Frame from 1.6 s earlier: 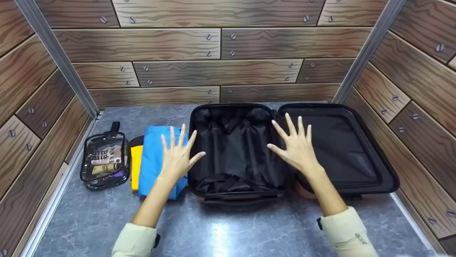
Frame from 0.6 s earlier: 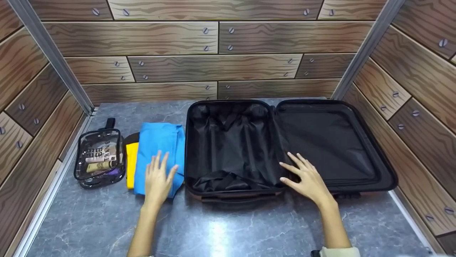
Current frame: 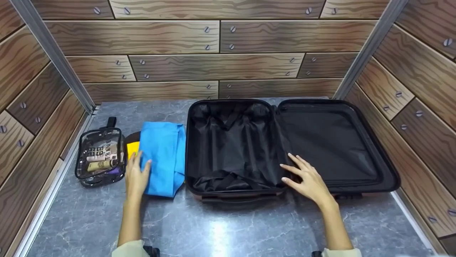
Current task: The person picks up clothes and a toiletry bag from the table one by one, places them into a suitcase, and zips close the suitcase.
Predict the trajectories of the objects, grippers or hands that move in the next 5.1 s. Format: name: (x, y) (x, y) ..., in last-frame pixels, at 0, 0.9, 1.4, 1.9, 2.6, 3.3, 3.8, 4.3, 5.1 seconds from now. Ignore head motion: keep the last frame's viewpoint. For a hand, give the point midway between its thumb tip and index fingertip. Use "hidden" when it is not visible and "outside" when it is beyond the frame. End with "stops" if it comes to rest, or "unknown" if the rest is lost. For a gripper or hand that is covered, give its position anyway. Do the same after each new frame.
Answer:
folded blue garment: (161, 157) (162, 158) (162, 158) (162, 158) (162, 156) (160, 153) (159, 151) (156, 148) (158, 144)
left hand: (156, 158) (159, 156) (162, 152) (168, 152) (165, 149) (162, 145) (160, 142) (156, 139) (157, 134)

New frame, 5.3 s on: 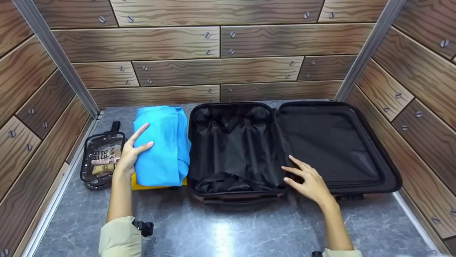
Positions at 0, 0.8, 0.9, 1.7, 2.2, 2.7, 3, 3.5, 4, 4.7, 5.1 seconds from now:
folded blue garment: (161, 146) (169, 143) (170, 144) (188, 145) (196, 145) (208, 146) (215, 146) (227, 145) (238, 144) (249, 143) (251, 147)
left hand: (160, 136) (167, 134) (168, 134) (186, 135) (194, 135) unknown

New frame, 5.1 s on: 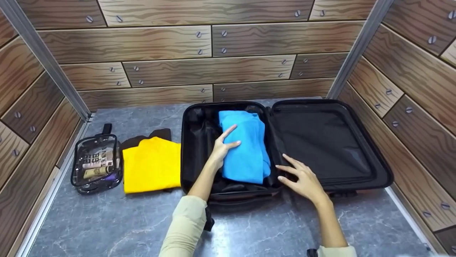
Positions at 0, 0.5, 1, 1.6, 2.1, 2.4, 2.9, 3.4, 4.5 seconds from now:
left hand: (245, 137) (246, 141) (245, 144) (243, 152) (241, 154) (234, 151) (231, 141) (205, 137) (140, 169)

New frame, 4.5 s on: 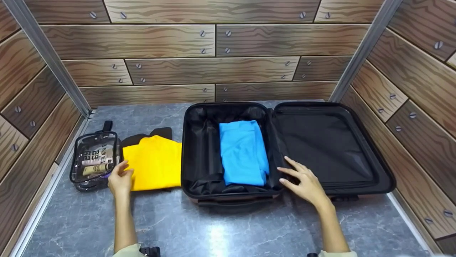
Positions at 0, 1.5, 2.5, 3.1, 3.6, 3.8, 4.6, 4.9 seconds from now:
folded yellow garment: (152, 163) (152, 162) (152, 161) (152, 155) (151, 150) (149, 147) (145, 140) (144, 137)
left hand: (140, 168) (144, 163) (153, 161) (154, 153) (154, 147) (152, 146) (148, 138) (147, 136)

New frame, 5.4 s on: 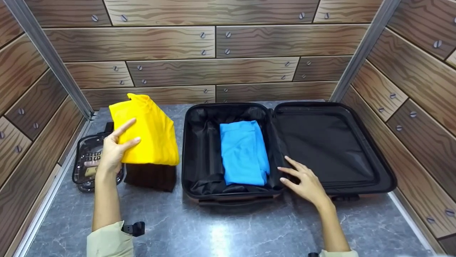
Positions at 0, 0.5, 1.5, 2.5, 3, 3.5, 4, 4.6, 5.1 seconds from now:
folded yellow garment: (145, 132) (153, 128) (187, 131) (221, 132) (236, 136) (242, 140) (234, 146) (229, 153) (228, 154)
left hand: (148, 132) (155, 128) (189, 130) (224, 131) (239, 133) (245, 137) (231, 141) (222, 152) (219, 156)

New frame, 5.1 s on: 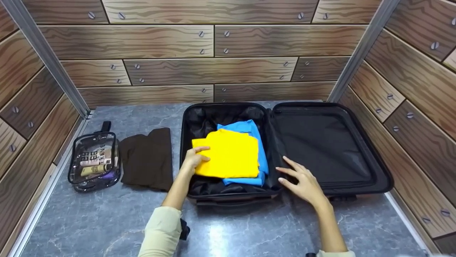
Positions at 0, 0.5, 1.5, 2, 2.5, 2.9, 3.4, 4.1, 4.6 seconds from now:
left hand: (217, 156) (215, 157) (213, 151) (202, 145) (157, 155) (142, 171) (134, 179) (147, 176) (145, 175)

